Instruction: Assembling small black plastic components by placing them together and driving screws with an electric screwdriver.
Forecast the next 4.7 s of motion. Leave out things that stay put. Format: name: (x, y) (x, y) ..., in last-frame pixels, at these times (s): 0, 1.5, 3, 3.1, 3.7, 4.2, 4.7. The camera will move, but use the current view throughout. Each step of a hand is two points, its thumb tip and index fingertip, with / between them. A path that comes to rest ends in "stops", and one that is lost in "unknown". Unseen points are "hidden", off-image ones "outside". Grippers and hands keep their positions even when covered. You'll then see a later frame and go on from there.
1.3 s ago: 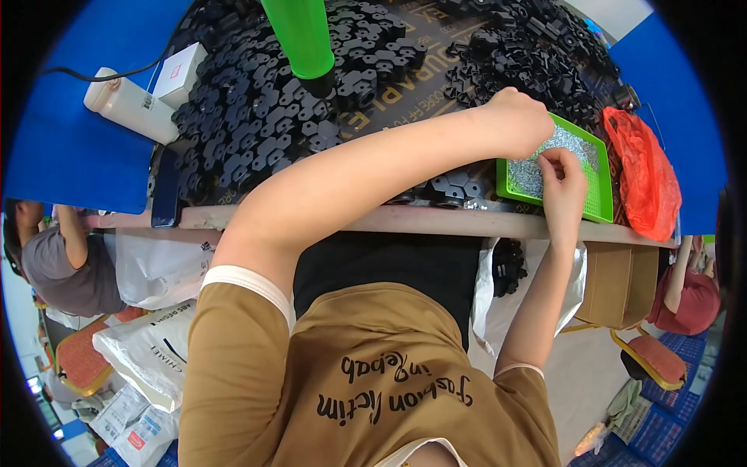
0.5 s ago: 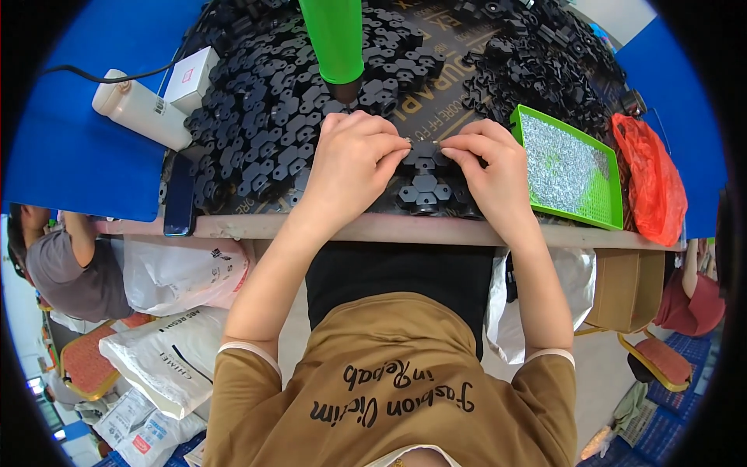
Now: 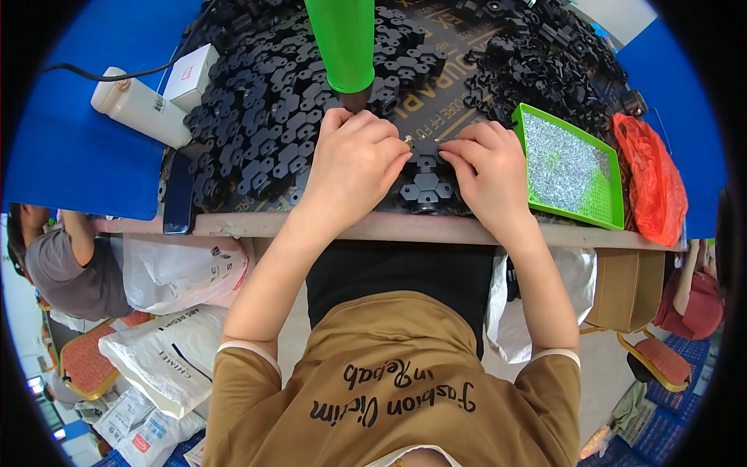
green electric screwdriver: (343, 37) (520, 58) (579, 86) (586, 103) (556, 105) (578, 105) (690, 214)
black plastic component: (427, 190) (427, 191) (428, 191) (429, 190) (429, 191) (424, 191) (544, 299)
left hand: (403, 155)/(400, 151) (423, 213)/(411, 174) (422, 209)/(411, 173) (423, 211)/(410, 174) (422, 212)/(410, 174) (418, 211)/(406, 176) (524, 323)/(545, 279)
right hand: (450, 153)/(449, 150) (467, 81)/(429, 17) (667, 176)/(489, 35) (652, 175)/(508, 60) (590, 165)/(468, 81) (660, 184)/(505, 38) unknown

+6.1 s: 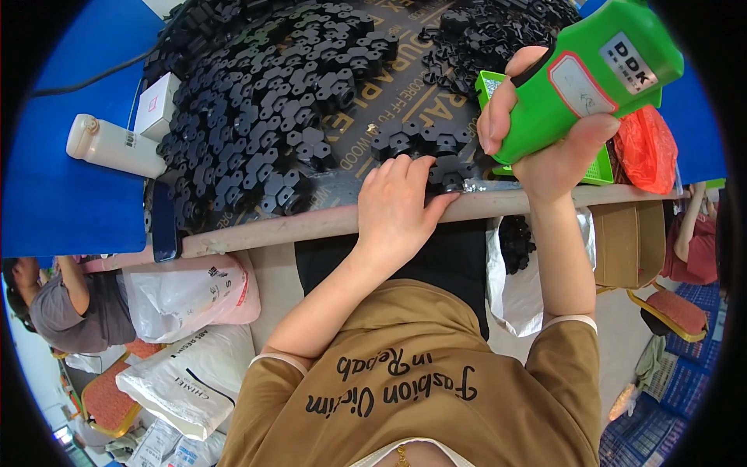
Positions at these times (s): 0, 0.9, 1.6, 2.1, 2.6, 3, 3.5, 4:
green electric screwdriver: (574, 88) (593, 96) (525, 81) (526, 79) (570, 42) (527, 31) (504, 55) (496, 63)
black plastic component: (398, 138) (398, 138) (398, 138) (398, 138) (398, 138) (391, 168) (397, 178) (397, 177)
left hand: (450, 194)/(428, 161) (447, 196)/(429, 163) (449, 199)/(431, 168) (449, 198)/(431, 168) (413, 170)/(393, 133) (399, 190)/(391, 143) (404, 208)/(399, 155) (403, 209)/(396, 152)
right hand: (628, 133)/(497, 56) (655, 148)/(500, 40) (587, 138)/(427, 71) (587, 128)/(428, 69) unknown

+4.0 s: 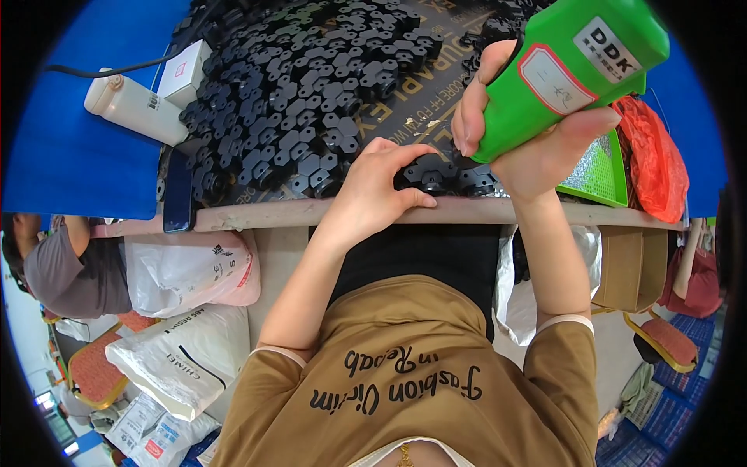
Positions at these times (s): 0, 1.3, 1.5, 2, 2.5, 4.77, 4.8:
green electric screwdriver: (556, 82) (490, 71) (485, 56) (673, 127) (619, 79) (517, 40) (518, 38)
left hand: (430, 206)/(429, 149) (431, 201)/(425, 172) (428, 201)/(424, 170) (455, 167)/(464, 114) (466, 156)/(480, 123) (468, 159)/(452, 137) (468, 159)/(453, 137)
right hand: (627, 131)/(455, 50) (588, 139)/(387, 81) (596, 136)/(399, 52) (617, 97)/(616, 51) (554, 70)/(562, 39) (473, 59)/(460, 35) (472, 59)/(461, 35)

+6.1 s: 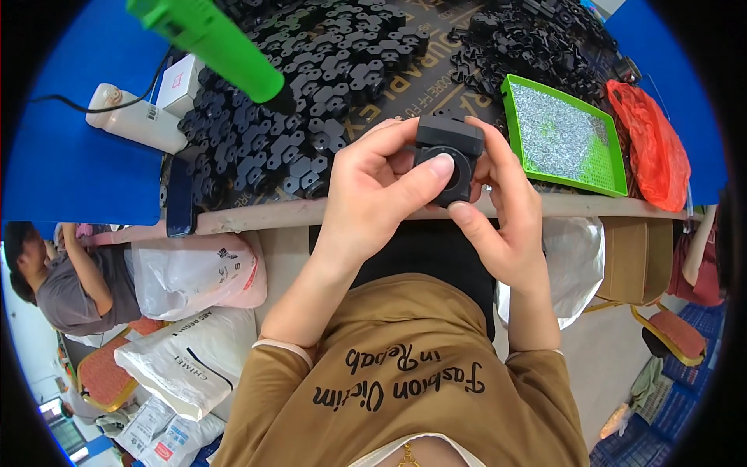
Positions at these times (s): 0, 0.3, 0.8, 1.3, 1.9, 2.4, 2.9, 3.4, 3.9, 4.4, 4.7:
black plastic component: hidden hidden (442, 193) (534, 249) hidden hidden hidden hidden hidden hidden hidden
black plastic component: (447, 158) (445, 159) (462, 134) hidden hidden hidden hidden hidden hidden hidden hidden
black plastic component: hidden hidden (350, 127) (350, 127) (350, 127) (378, 142) (443, 172) (443, 172) (436, 171) (455, 166) (451, 164)
black plastic component: hidden hidden hidden hidden hidden hidden hidden (428, 125) (422, 142) (447, 139) (444, 137)
black plastic component: hidden hidden (308, 176) (308, 176) (308, 176) (320, 175) (318, 176) (318, 177) (354, 181) (415, 166) (415, 164)
black plastic component: hidden hidden hidden hidden hidden hidden hidden (311, 149) (335, 149) (415, 137) (420, 137)
left hand: (446, 162)/(447, 130) (444, 170)/(447, 140) (448, 213)/(436, 183) (531, 268)/(538, 229) (430, 246)/(440, 218) (337, 189)/(316, 145) (334, 195)/(310, 143) (327, 195)/(302, 134) (360, 200)/(348, 161) (424, 192)/(431, 120) (420, 195)/(433, 118)
right hand: (441, 208)/(470, 118) (447, 213)/(462, 124) (478, 141)/(466, 99) (630, 250)/(644, 222) (548, 213)/(550, 195) (391, 157)/(374, 122) (403, 103)/(381, 74) (442, 137)/(438, 103) (428, 199)/(416, 129) (430, 194)/(447, 121) (422, 188)/(443, 122)

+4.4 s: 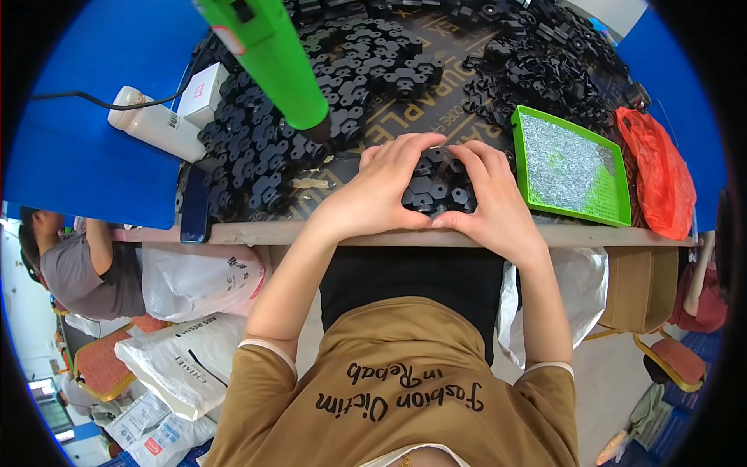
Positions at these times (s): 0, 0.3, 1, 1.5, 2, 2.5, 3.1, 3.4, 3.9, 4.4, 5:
left hand: (430, 220)/(441, 149) (427, 222)/(443, 147) (500, 190)/(506, 151) (535, 143)/(536, 131) (495, 155)/(492, 148) (444, 190)/(447, 185) (439, 200)/(443, 192) (440, 198)/(445, 191) (526, 156)/(526, 151) (536, 150)/(540, 152) (441, 154)/(440, 146)
right hand: (436, 221)/(457, 151) (429, 216)/(453, 152) (545, 156)/(546, 142) (540, 147)/(540, 136) (551, 169)/(552, 165) (504, 208)/(511, 199) (500, 209)/(489, 189) (488, 212)/(481, 190) (557, 177)/(556, 161) (555, 168)/(557, 167) (524, 160)/(532, 153)

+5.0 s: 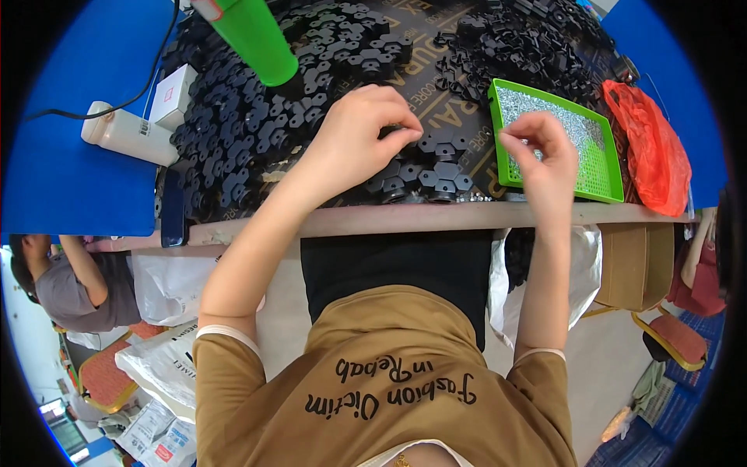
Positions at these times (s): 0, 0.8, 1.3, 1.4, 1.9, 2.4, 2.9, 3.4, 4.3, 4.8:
left hand: (414, 135)/(412, 126) (418, 154)/(422, 145) (513, 128)/(513, 122) (518, 132)/(519, 128) (522, 119)/(520, 113) (377, 129)/(374, 126) (370, 142)/(366, 138) (378, 151)/(369, 145) (523, 137)/(521, 133) (519, 118)/(520, 116)
right hand: (505, 137)/(513, 129) (473, 138)/(474, 131) (532, 142)/(530, 132) (529, 144)/(529, 137) (543, 138)/(542, 132) (546, 139)/(544, 134) (461, 133)/(464, 117) (431, 134)/(416, 125) (532, 143)/(533, 134) (547, 138)/(549, 133)

